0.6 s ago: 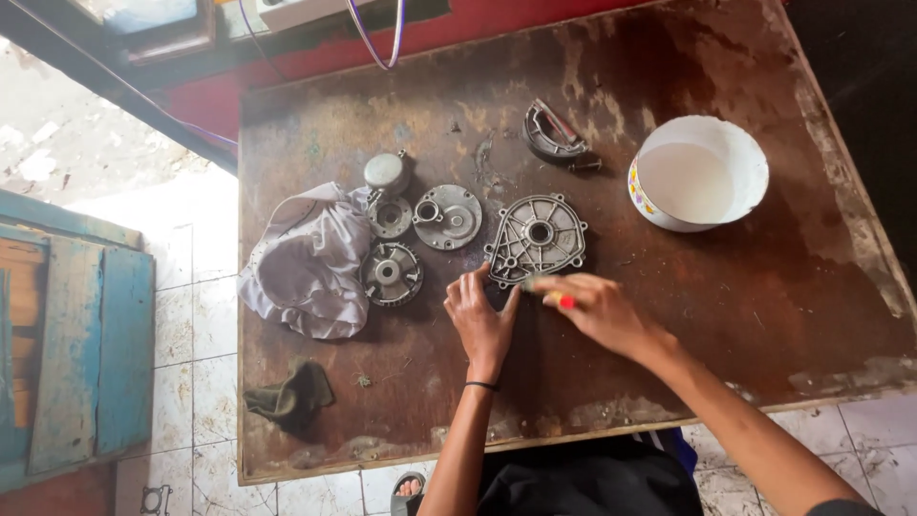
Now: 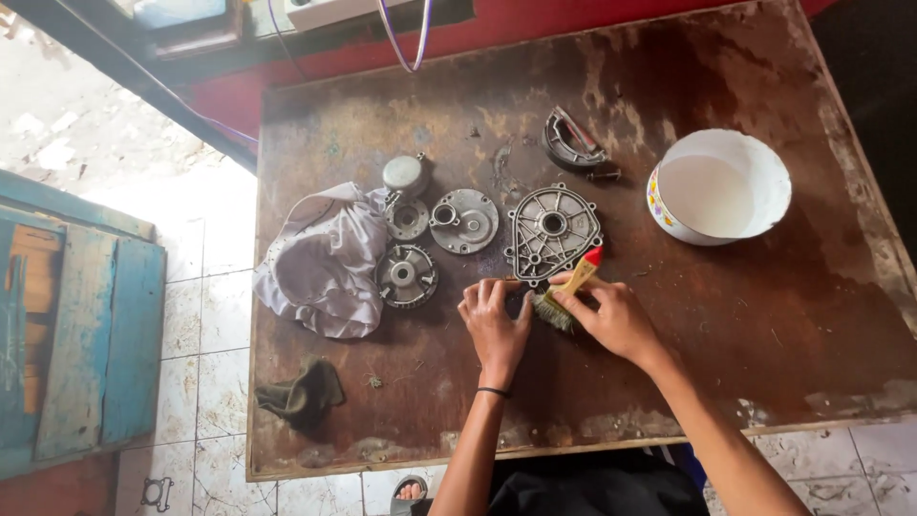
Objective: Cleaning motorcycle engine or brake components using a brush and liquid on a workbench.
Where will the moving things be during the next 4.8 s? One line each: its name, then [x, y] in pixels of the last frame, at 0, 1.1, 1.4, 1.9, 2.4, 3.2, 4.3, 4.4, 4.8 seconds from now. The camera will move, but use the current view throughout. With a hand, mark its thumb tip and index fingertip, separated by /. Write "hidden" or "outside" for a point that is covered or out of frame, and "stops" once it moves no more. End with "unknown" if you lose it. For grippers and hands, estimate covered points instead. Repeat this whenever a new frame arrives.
yellow paintbrush with red-tipped handle: [570, 285] [578, 264] [585, 275] [639, 247] [600, 270] [595, 273] [638, 247] [609, 272] [601, 272]
right hand: [564, 288]/[561, 271] [573, 262]/[572, 254] [578, 266]/[575, 254] [603, 245]/[597, 230] [583, 262]/[581, 244] [584, 271]/[578, 255] [608, 248]/[602, 233] [595, 259]/[590, 241] [586, 258]/[582, 238]

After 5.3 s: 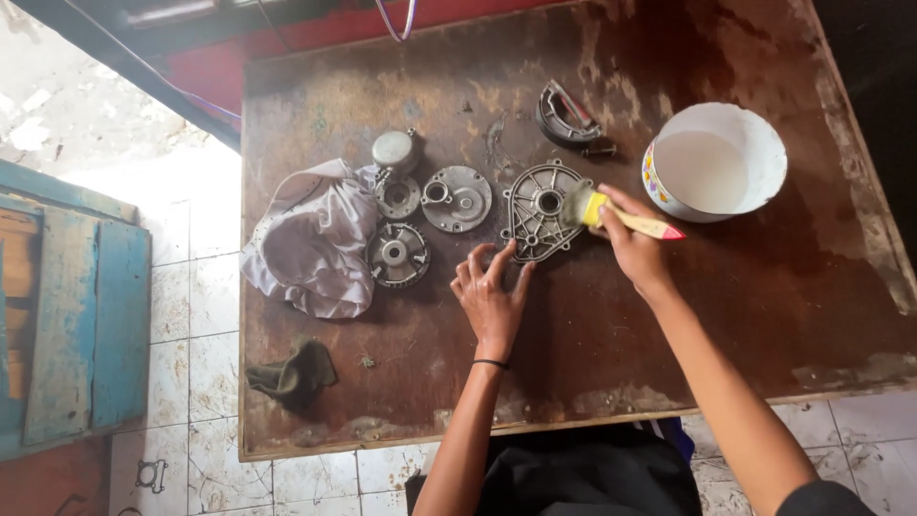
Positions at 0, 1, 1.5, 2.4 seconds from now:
yellow paintbrush with red-tipped handle: [620, 218] [628, 216] [601, 264] [634, 239]
left hand: [533, 271]/[513, 249] [531, 273]/[510, 252] [547, 276]/[515, 234] [560, 282]/[519, 206]
right hand: [590, 219]/[584, 198] [601, 218]/[595, 201] [579, 258]/[569, 239] [611, 238]/[605, 221]

